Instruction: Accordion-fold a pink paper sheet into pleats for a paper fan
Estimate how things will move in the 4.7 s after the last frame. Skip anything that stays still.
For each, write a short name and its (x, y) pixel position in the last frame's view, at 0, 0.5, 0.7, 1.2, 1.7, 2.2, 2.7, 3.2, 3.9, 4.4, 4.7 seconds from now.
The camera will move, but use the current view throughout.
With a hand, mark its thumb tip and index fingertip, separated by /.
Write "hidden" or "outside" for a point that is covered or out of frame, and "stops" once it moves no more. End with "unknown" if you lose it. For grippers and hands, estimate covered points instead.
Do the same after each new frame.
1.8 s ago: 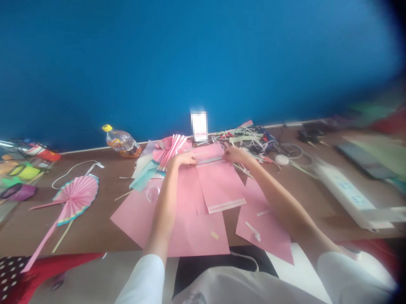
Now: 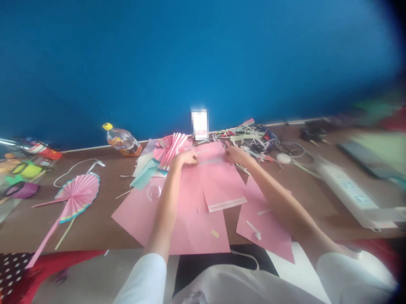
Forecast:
left hand: (196, 165)/(195, 165) (196, 165)/(195, 165) (196, 165)/(195, 165) (195, 166)/(191, 163) (191, 162)/(194, 160) (206, 164)/(208, 161) (206, 165)/(208, 159) (209, 160)/(206, 161) (201, 165)/(203, 162) (208, 160)/(210, 158) (209, 160)/(207, 160)
right hand: (227, 157)/(226, 159) (226, 158)/(226, 159) (228, 158)/(226, 159) (228, 157)/(226, 157) (229, 153)/(224, 153) (223, 161)/(222, 159) (225, 160)/(222, 155) (223, 157)/(222, 158) (228, 151)/(228, 153) (228, 151)/(227, 153) (224, 151)/(221, 149)

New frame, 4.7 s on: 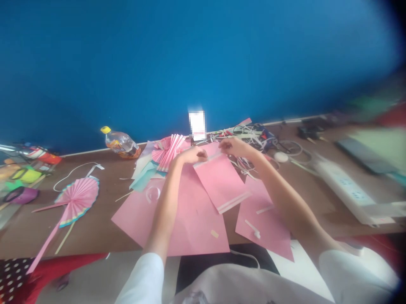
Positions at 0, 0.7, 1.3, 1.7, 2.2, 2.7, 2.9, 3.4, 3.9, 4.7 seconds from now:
pink paper sheet with taped edges: (221, 182) (232, 170) (242, 144) (224, 157) stops
strip of double-sided tape: (209, 160) (211, 167) (221, 163) stops
left hand: (208, 161)/(206, 160) (213, 155)/(210, 157) stops

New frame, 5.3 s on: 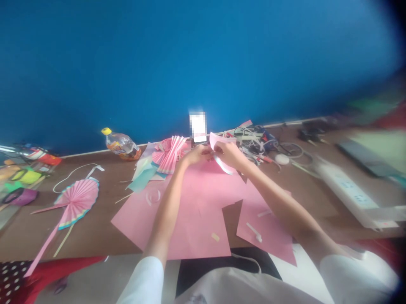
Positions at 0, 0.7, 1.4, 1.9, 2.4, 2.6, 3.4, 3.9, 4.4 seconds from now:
pink paper sheet with taped edges: (224, 158) (223, 158) (223, 162) (220, 162) (216, 148) (216, 147) (225, 169) stops
strip of double-sided tape: (221, 164) (220, 164) (219, 168) (217, 164) (212, 169) (210, 170) (203, 176) stops
left hand: (214, 156)/(213, 159) (212, 157)/(212, 160) (212, 154)/(212, 158) (210, 145)/(209, 150) (197, 147)/(197, 151) (195, 148)/(194, 153) (199, 157)/(194, 163) (195, 157)/(196, 156) (197, 153)/(197, 153)
right hand: (219, 152)/(216, 154) (218, 152)/(217, 155) (216, 152)/(215, 151) (218, 151)/(216, 150) (242, 140)/(239, 140) (259, 131)/(256, 132) unknown

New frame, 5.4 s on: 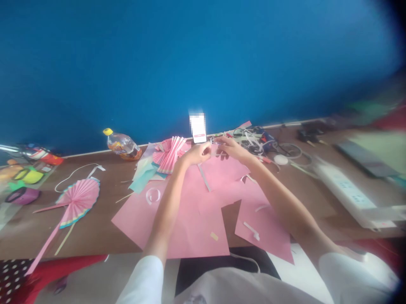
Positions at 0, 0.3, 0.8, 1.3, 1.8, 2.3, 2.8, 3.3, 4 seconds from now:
pink paper sheet with taped edges: (224, 171) (224, 171) (223, 170) (217, 180) stops
thin pale paper strip: (214, 146) (214, 146) (229, 136) (220, 135) (212, 147) (205, 157) stops
left hand: (209, 155)/(209, 154) (211, 154)/(211, 153) (218, 174)/(217, 162) (211, 165)/(219, 169) (212, 151)/(209, 156) (199, 162)/(195, 164) (193, 166)/(189, 167) (190, 169)/(189, 169) (190, 169)/(188, 170)
right hand: (219, 149)/(214, 144) (217, 150)/(217, 153) (233, 136)/(234, 134) (225, 142)/(226, 136) (216, 145)/(219, 139) (213, 152)/(217, 148) (213, 153)/(218, 149) (217, 154)/(217, 151) (219, 154)/(217, 148)

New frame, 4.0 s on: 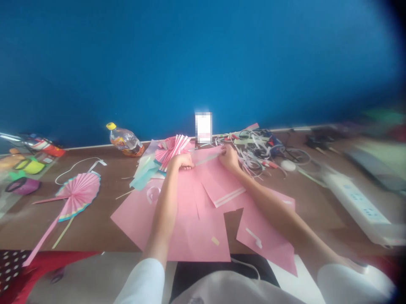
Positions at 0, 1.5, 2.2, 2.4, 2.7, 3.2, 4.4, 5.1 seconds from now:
pink paper sheet with taped edges: (219, 180) (219, 180) (220, 179) (220, 180) (219, 182) (218, 175) (221, 176) (218, 164)
thin pale paper strip: (207, 158) (208, 157) (209, 157) (211, 156) (211, 157) (214, 147) hidden hidden
left hand: (192, 169)/(190, 169) (194, 169)/(191, 168) (205, 159)/(200, 156) (209, 164)/(203, 155) (208, 164)/(207, 155) (213, 154)/(210, 154) (234, 152)/(231, 153) (247, 179)/(253, 178)
right hand: (223, 155)/(221, 149) (224, 154)/(222, 148) (225, 153)/(222, 149) (221, 153)/(219, 155) (218, 157)/(217, 156) (221, 147)/(221, 137) (224, 147)/(225, 141) (220, 144)/(222, 140)

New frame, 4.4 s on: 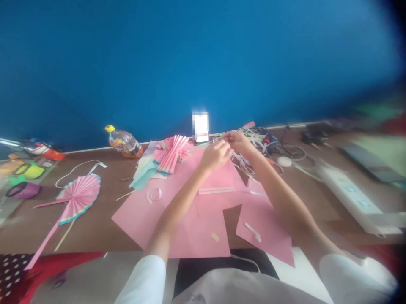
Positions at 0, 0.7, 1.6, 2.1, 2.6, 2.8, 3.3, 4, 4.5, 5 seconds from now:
pink paper sheet with taped edges: (219, 174) (215, 162) (215, 169) (211, 169) (207, 176) (208, 177) (218, 172) (224, 162) stops
scissors: hidden hidden hidden (257, 157) (256, 154) (254, 151) (237, 137) (234, 140) stops
left hand: (230, 150)/(228, 151) (244, 177)/(251, 175) (231, 147)/(228, 139) (216, 143)/(215, 149) (210, 154)/(215, 152) (214, 152)/(214, 154) (211, 143)/(214, 144) (208, 136)/(209, 140) (211, 138)/(211, 141) (212, 137)/(210, 142)
right hand: (221, 146)/(222, 140) (217, 143)/(219, 139) (224, 147)/(222, 140) (251, 148)/(247, 148) (257, 153)/(252, 149) (258, 150)/(248, 144) (236, 141)/(230, 133) (234, 146)/(225, 139) (230, 148)/(222, 142) (232, 147)/(224, 142)

